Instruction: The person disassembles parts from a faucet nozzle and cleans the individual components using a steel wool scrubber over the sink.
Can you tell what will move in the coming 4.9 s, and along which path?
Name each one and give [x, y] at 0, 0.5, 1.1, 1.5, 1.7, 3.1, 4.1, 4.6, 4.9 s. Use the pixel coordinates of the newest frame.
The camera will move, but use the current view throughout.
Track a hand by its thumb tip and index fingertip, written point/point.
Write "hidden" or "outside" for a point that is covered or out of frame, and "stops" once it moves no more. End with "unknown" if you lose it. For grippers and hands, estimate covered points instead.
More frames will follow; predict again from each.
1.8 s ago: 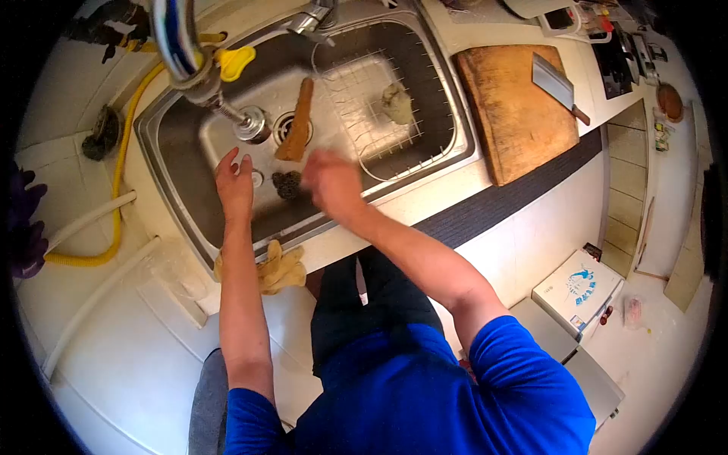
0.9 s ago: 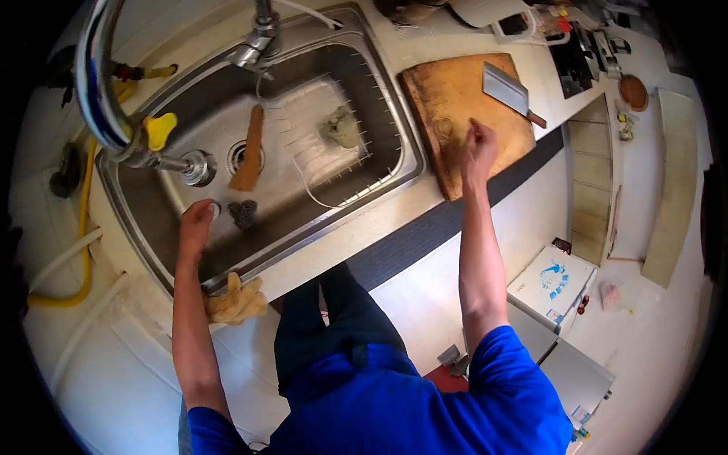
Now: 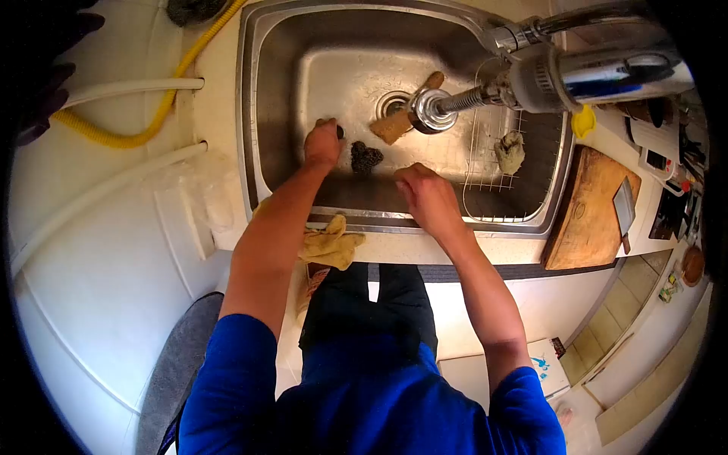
chrome threaded ring: [338, 132] [362, 126] [366, 135] [390, 148] [396, 152] [383, 130] [398, 114] [409, 120] [401, 118]
steel wool scrubber: [365, 158] [365, 158] [365, 158] [365, 158] [365, 158] [425, 144] [431, 111] [444, 123] [437, 120]
left hand: [338, 143]/[331, 124] [350, 121]/[366, 118] [351, 128]/[366, 119] [340, 127]/[333, 123] [333, 128]/[323, 121] [370, 109]/[398, 119] [401, 115]/[411, 116] [410, 123]/[417, 109] [410, 131]/[417, 121]
right hand: [405, 184]/[402, 176] [377, 147]/[378, 127] [370, 132]/[369, 125] [388, 142]/[387, 141] [391, 144]/[394, 142] [428, 140]/[426, 135] [424, 109]/[428, 99] [455, 110]/[446, 104] [429, 121]/[433, 111]

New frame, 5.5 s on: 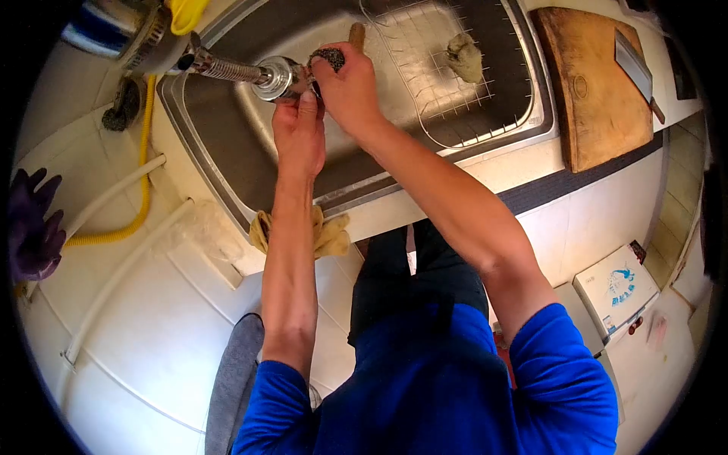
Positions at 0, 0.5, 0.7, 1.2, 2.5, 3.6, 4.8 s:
chrome threaded ring: [312, 89] [311, 93] [319, 97] [314, 105] [310, 96] [312, 101] [312, 110]
steel wool scrubber: [328, 61] [346, 85] [348, 96] [337, 102] [326, 93] [359, 90] [319, 103]
left hand: [304, 90]/[313, 79] [296, 97]/[301, 79] [303, 108]/[312, 96] [310, 104]/[318, 102] [318, 102]/[314, 93] [293, 113]/[302, 106] [291, 86]/[319, 89]
right hand: [313, 66]/[316, 57] [350, 62]/[341, 63] [338, 78]/[334, 77] [323, 107]/[321, 97] [309, 82]/[302, 82] [372, 53]/[355, 67] [309, 99]/[310, 84]

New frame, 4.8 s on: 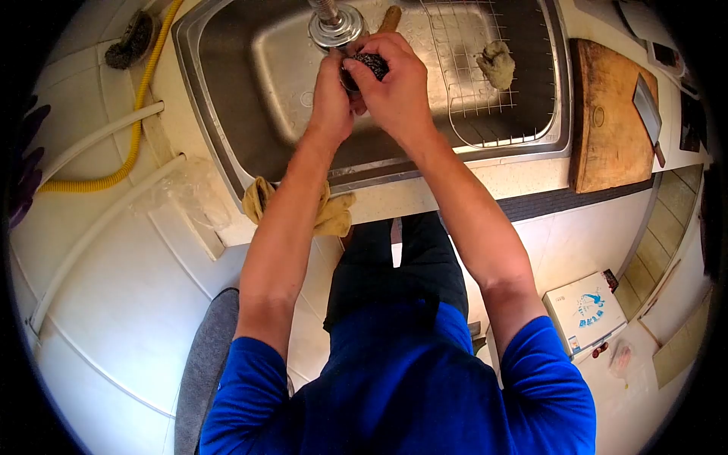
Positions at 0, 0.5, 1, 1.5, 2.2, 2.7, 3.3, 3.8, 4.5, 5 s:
chrome threaded ring: [348, 77] [346, 72] [351, 74] [358, 69] [367, 63] hidden hidden hidden [363, 72] [375, 64]
steel wool scrubber: [367, 68] [387, 58] [388, 74] [369, 54] [395, 35] [377, 43] [364, 54] [387, 36] [410, 57] [419, 66]
left hand: [332, 47]/[360, 57] [325, 49]/[350, 58] [336, 57]/[358, 62] [344, 38]/[361, 42] [353, 41]/[370, 43] [338, 38]/[358, 34] [347, 43]/[365, 37] [346, 31]/[364, 29] [352, 49]/[379, 58] [360, 43]/[389, 49]
right hand: [353, 63]/[358, 49] [367, 54]/[374, 39] [373, 73]/[382, 50] [364, 49]/[368, 37] [380, 34]/[387, 24] [369, 42]/[370, 28] [350, 59]/[356, 45] [379, 35]/[383, 24] [401, 37]/[406, 30] [412, 47]/[416, 41]

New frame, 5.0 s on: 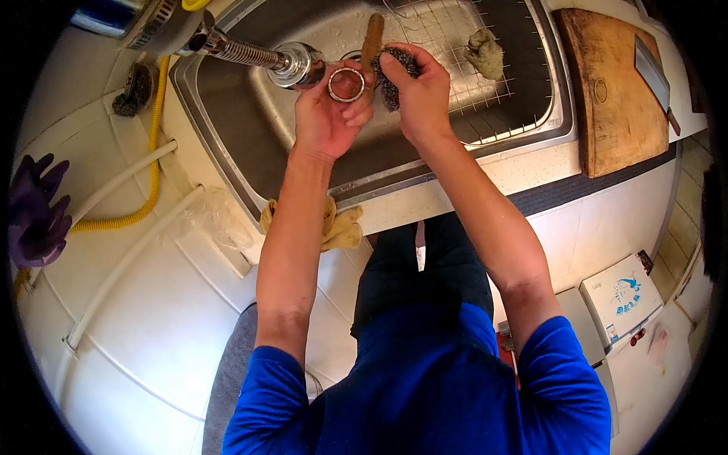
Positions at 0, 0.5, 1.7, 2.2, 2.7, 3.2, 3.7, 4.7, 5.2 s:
chrome threaded ring: [346, 84] [344, 75] [352, 73] [344, 79] [345, 83] [363, 83] hidden hidden hidden
steel wool scrubber: [394, 75] [389, 74] [381, 98] [379, 89] [361, 74] [385, 62] [348, 72] [342, 53] [334, 57]
left hand: [328, 67]/[356, 67] [354, 76]/[356, 63] [332, 62]/[353, 51] [326, 59]/[343, 59] [331, 58]/[325, 61] [351, 61]/[350, 66] [325, 57]/[327, 58] [319, 58]/[326, 57] [311, 56]/[321, 51]
right hand: [382, 58]/[387, 50] [365, 77]/[375, 62] [364, 75]/[368, 73] [375, 51]/[374, 49] [350, 68]/[355, 57] [363, 65]/[364, 58] [343, 60]/[344, 54] [330, 54]/[332, 45] [330, 45]/[329, 37]

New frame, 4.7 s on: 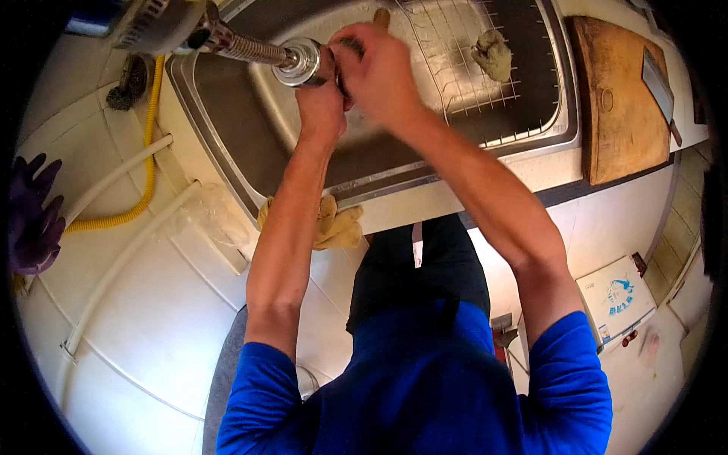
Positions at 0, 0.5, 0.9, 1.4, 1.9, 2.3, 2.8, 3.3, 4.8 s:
chrome threaded ring: hidden hidden hidden hidden hidden [338, 95] [351, 110] [348, 91] [350, 76]
steel wool scrubber: [350, 49] [342, 53] [336, 59] [343, 48] [348, 44] [378, 51] [379, 90] [381, 84] [376, 64]
left hand: [325, 53]/[332, 52] [316, 51]/[327, 46] [315, 44]/[325, 46] [323, 47]/[331, 46] [311, 53]/[334, 40] [310, 61]/[335, 67] [314, 79]/[359, 88] [320, 73]/[357, 69] [332, 55]/[351, 61]
right hand: [337, 50]/[339, 40] [338, 40]/[337, 32] [337, 48]/[332, 35] [344, 50]/[341, 39] [331, 56]/[332, 45] [356, 39]/[362, 35] [362, 95]/[361, 74] [361, 84]/[367, 76] [358, 66]/[356, 51]

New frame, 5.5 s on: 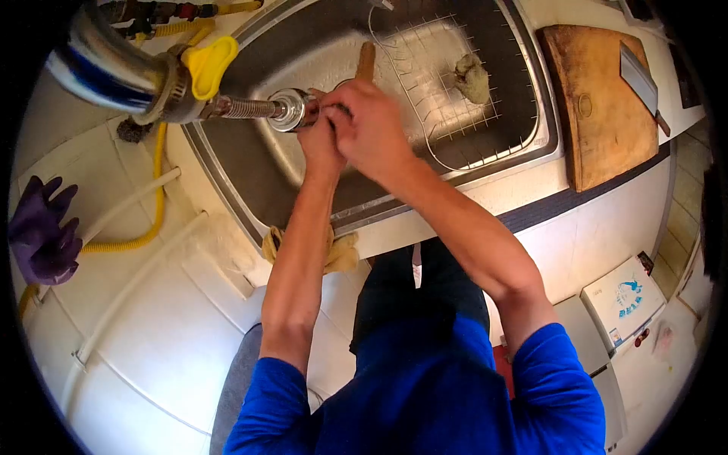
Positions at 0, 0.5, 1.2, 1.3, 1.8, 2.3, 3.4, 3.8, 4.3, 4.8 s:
chrome threaded ring: [338, 116] [339, 116] [335, 112] [334, 112] [330, 112] hidden [343, 133] [329, 133] [307, 124] [312, 126]
steel wool scrubber: [339, 111] [355, 94] [354, 89] [337, 108] [345, 89] [337, 104] [376, 148] [364, 150] [338, 148] [370, 124]
left hand: [313, 94]/[323, 94] [324, 99]/[332, 101] [318, 88]/[326, 95] [316, 93]/[321, 95] [314, 96]/[324, 100] [310, 94]/[319, 94] [305, 121]/[337, 129] [304, 138]/[322, 119] [293, 129]/[310, 124] [289, 119]/[313, 103]
right hand: [341, 98]/[337, 88] [340, 100]/[336, 97] [330, 97]/[327, 90] [326, 103]/[322, 97] [335, 87]/[330, 81] [333, 87]/[331, 82] [356, 138]/[361, 126] [346, 135]/[345, 128] [320, 122]/[316, 122] [355, 112]/[365, 97]

